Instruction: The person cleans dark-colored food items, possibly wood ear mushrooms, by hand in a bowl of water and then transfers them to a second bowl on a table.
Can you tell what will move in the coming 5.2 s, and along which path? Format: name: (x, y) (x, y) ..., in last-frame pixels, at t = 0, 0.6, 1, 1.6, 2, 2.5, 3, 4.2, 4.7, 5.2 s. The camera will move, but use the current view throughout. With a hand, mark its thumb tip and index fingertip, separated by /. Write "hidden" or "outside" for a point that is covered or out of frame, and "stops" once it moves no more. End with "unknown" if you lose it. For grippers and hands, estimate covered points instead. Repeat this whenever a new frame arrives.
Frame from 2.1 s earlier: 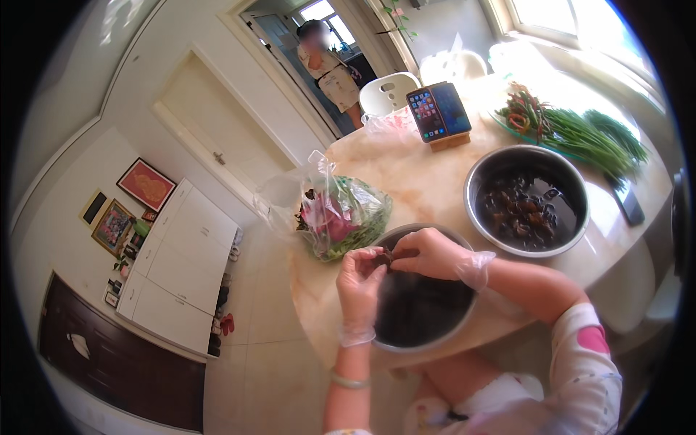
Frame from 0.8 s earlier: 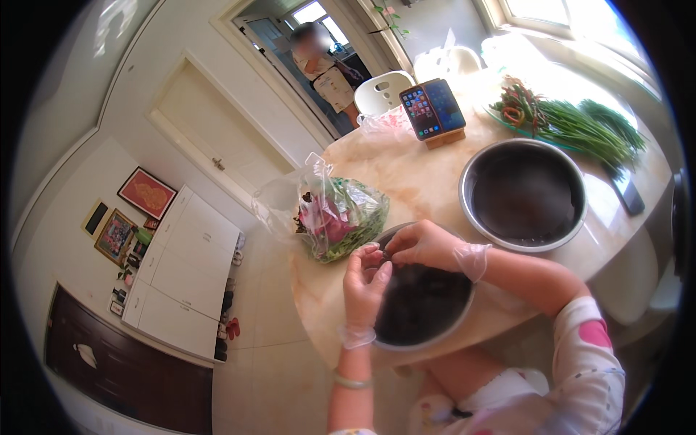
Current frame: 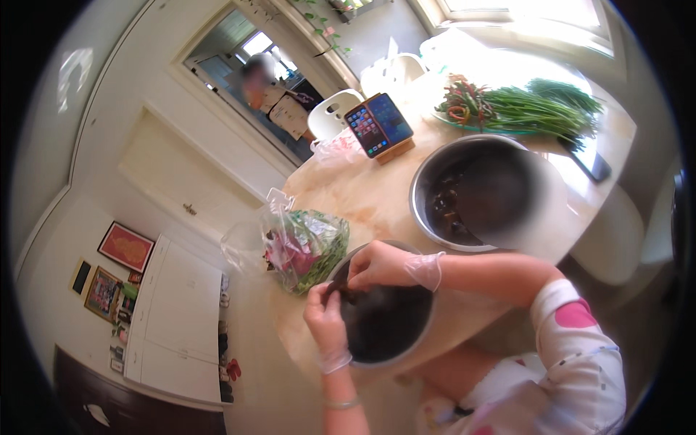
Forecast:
dark wood ear mushroom piece: (343, 289) (387, 221) hidden hidden hidden hidden hidden hidden hidden hidden
left hand: (335, 291)/(334, 286) (379, 216)/(377, 208) (440, 192)/(437, 181) (356, 289)/(360, 285) (366, 315)/(367, 301) (377, 340)/(383, 325) (363, 312)/(364, 300) (360, 298)/(354, 283) (344, 288)/(351, 295) (350, 288)/(359, 296)
right hand: (354, 286)/(359, 284) (366, 312)/(359, 307) (353, 301)/(340, 298) (397, 339)/(375, 337) (407, 275)/(401, 276) (419, 317)/(413, 319) (394, 279)/(371, 278) (372, 287)/(365, 282) (368, 286)/(366, 287) (366, 288)/(367, 287)

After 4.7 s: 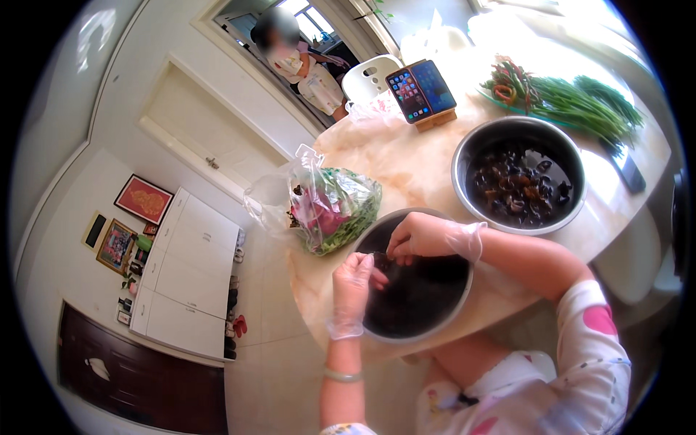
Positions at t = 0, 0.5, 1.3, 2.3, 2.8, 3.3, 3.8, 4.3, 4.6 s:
left hand: (372, 254)/(377, 263) (379, 254)/(387, 264) (384, 260)/(383, 245) (385, 267)/(379, 256) (377, 267)/(377, 263) (384, 268)/(379, 257) (381, 257)/(381, 251) (388, 259)/(387, 253) (377, 260)/(379, 244)

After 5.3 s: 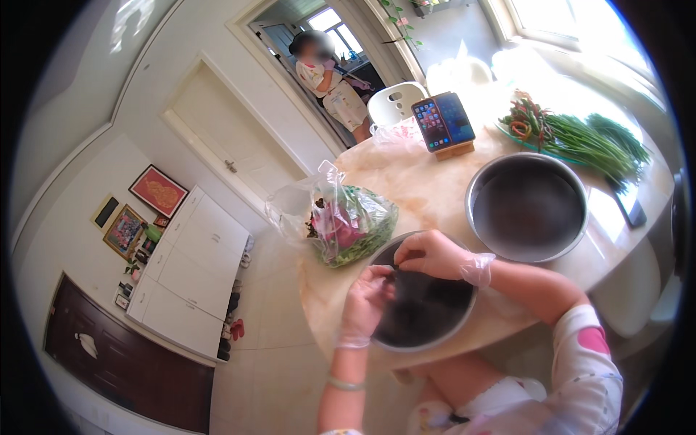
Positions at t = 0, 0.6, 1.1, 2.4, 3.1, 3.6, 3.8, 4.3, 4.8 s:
dark wood ear mushroom piece: (393, 272) (395, 276) (395, 275) (403, 280) (395, 283) (397, 277) (396, 277) (398, 274) (454, 211)
left hand: (380, 278)/(387, 267) (382, 276)/(390, 269) (386, 274)/(391, 272) (402, 279)/(397, 281) (388, 277)/(386, 281) (397, 279)/(393, 278) (398, 279)/(393, 277) (392, 275)/(387, 275) (455, 204)/(452, 204)
right hand: (405, 267)/(400, 263) (404, 274)/(400, 268) (404, 276)/(399, 269) (409, 281)/(413, 277) (409, 277)/(410, 272) (406, 279)/(405, 276) (406, 280)/(406, 276) (407, 279)/(410, 272) (402, 297)/(401, 289)

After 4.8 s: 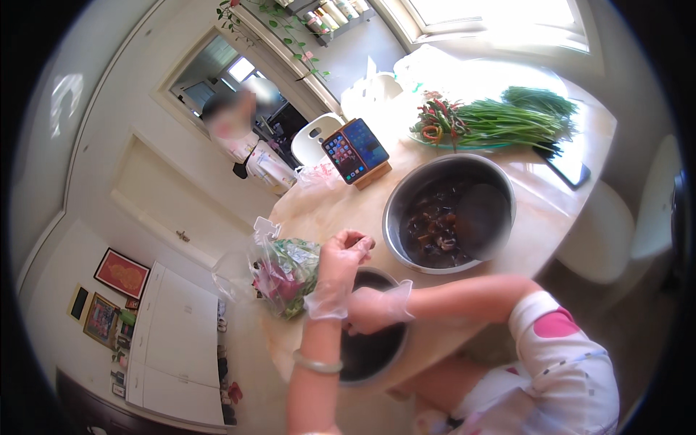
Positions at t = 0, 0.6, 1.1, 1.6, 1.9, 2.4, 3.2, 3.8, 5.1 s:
dark wood ear mushroom piece: hidden hidden hidden hidden hidden hidden hidden (345, 303) (324, 306)
left hand: (368, 238)/(366, 238) (443, 239)/(444, 218) (471, 234)/(477, 218) (338, 281)/(341, 271) (345, 327)/(348, 316) (347, 315)/(352, 307) (340, 308)/(347, 304) (343, 308)/(343, 297) (331, 310)/(331, 302)
right hand: (350, 333)/(348, 326) (344, 328)/(331, 321) (345, 333)/(335, 326) (379, 330)/(380, 316) (390, 349)/(382, 346) (387, 310)/(374, 308) (382, 338)/(362, 340) (353, 309)/(341, 300) (342, 303)/(328, 301)

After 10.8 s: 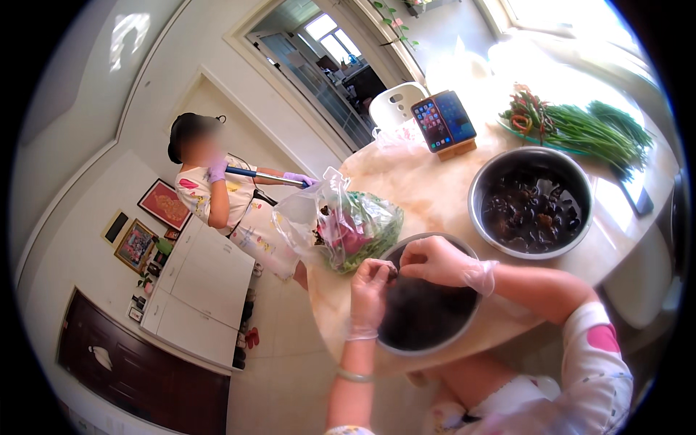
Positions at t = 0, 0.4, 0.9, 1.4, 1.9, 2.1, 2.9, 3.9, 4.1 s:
dark wood ear mushroom piece: (393, 272) (403, 268) (403, 267) (404, 265) (411, 267) (407, 270) (379, 266) hidden hidden
left hand: (385, 265)/(386, 264) (403, 271)/(400, 267) (403, 269)/(401, 267) (406, 267)/(404, 270) (409, 270)/(407, 269) (404, 269)/(403, 270) (375, 265)/(376, 258) (387, 282)/(391, 283) (384, 280)/(387, 282)
right hand: (406, 273)/(408, 268) (409, 275)/(411, 272) (409, 272)/(415, 270) (404, 278)/(417, 276) (414, 276)/(422, 275) (413, 278)/(425, 276) (408, 303)/(412, 295) (414, 280)/(418, 272) (412, 276)/(417, 270)

